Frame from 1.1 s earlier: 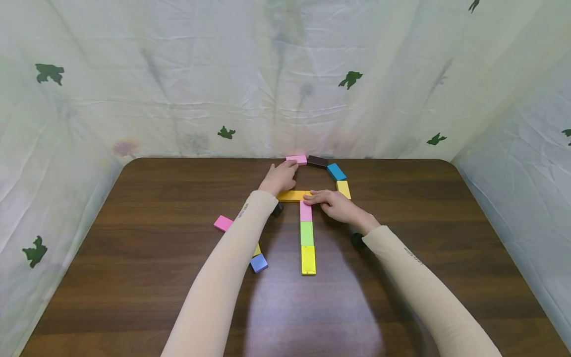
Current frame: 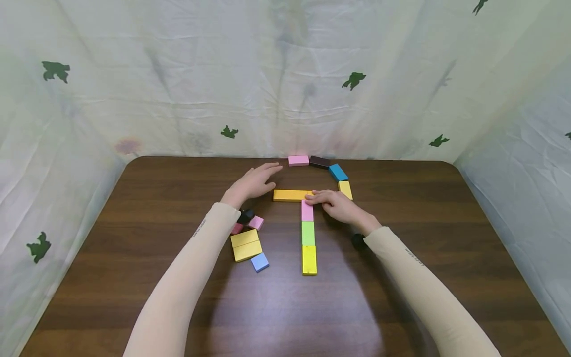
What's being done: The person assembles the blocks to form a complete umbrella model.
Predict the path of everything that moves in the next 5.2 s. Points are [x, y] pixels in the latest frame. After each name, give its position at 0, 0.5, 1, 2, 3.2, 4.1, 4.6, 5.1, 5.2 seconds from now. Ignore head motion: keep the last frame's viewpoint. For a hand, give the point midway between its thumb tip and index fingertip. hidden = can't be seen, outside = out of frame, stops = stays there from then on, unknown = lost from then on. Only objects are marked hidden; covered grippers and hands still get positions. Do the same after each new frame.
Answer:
light pink block: [254, 222] [254, 222] [255, 222] [255, 216] [264, 184] [274, 174] [278, 172] [282, 168] [282, 168]
left hand: [270, 175] [256, 200] [245, 222] [246, 216] [254, 184] [266, 173] [271, 171] [273, 168] [274, 167]

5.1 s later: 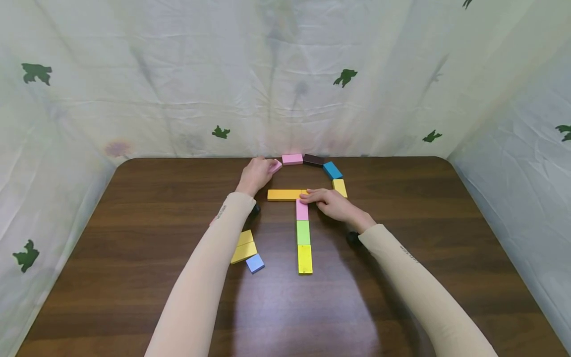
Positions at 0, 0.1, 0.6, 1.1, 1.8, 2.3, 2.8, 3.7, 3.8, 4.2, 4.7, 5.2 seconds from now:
left hand: [267, 167] [267, 167] [267, 165] [268, 165] [269, 168] [268, 168] [268, 168] [256, 169] [254, 173] [244, 192] [227, 221] [222, 230]

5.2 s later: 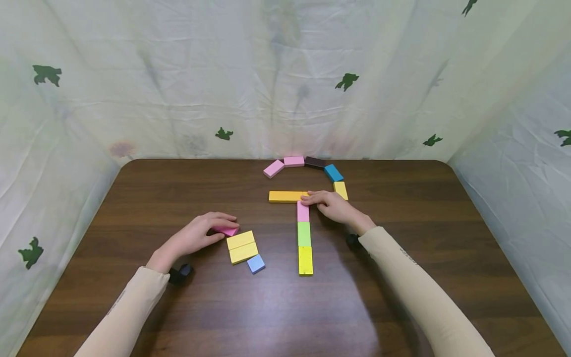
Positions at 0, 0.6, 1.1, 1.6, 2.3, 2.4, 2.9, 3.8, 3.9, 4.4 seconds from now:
hot pink block: [226, 229] [228, 226] [235, 215] [245, 201] [254, 189] [255, 188] [255, 191] [263, 187] stops
left hand: [224, 230] [226, 226] [233, 214] [242, 199] [250, 187] [251, 187] [250, 191] [259, 186] stops

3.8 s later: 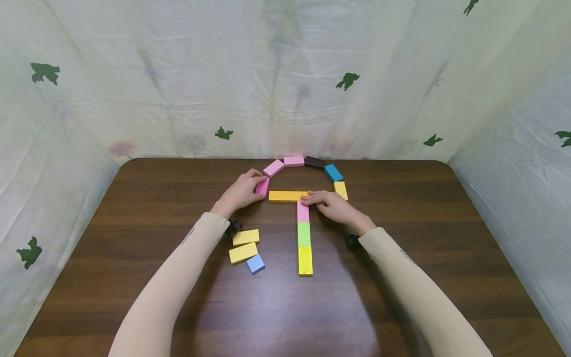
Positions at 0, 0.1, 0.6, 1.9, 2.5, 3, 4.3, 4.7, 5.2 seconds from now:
pale yellow block: [246, 237] [246, 237] [246, 237] [246, 237] [246, 237] [246, 238] [252, 238] [266, 253] [285, 285]
left hand: [258, 186] [259, 186] [259, 185] [251, 202] [237, 234] [235, 239] [242, 239] [256, 255] [275, 283]

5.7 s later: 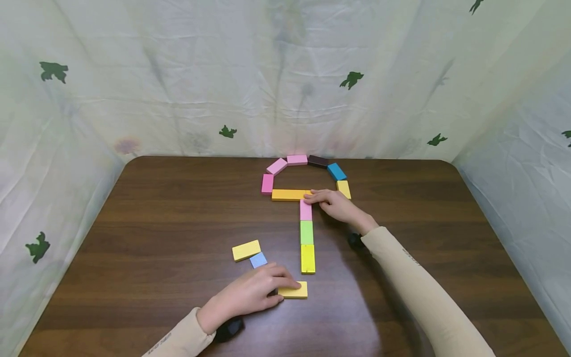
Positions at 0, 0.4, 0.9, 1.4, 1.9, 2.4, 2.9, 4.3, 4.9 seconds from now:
left hand: [283, 291] [285, 294] [290, 296] [291, 294] [292, 295] [292, 295] [270, 270] [239, 255] [241, 256]

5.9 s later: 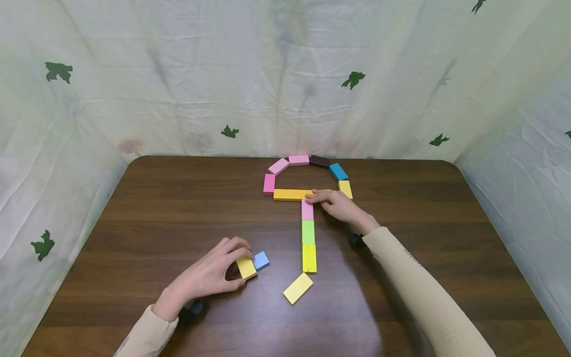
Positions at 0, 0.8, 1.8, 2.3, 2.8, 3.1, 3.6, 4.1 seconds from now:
pale yellow block: [246, 266] [270, 288] stops
left hand: [241, 270] [263, 294] [268, 291] [257, 265] [256, 263] [259, 269] [260, 279] [258, 277]

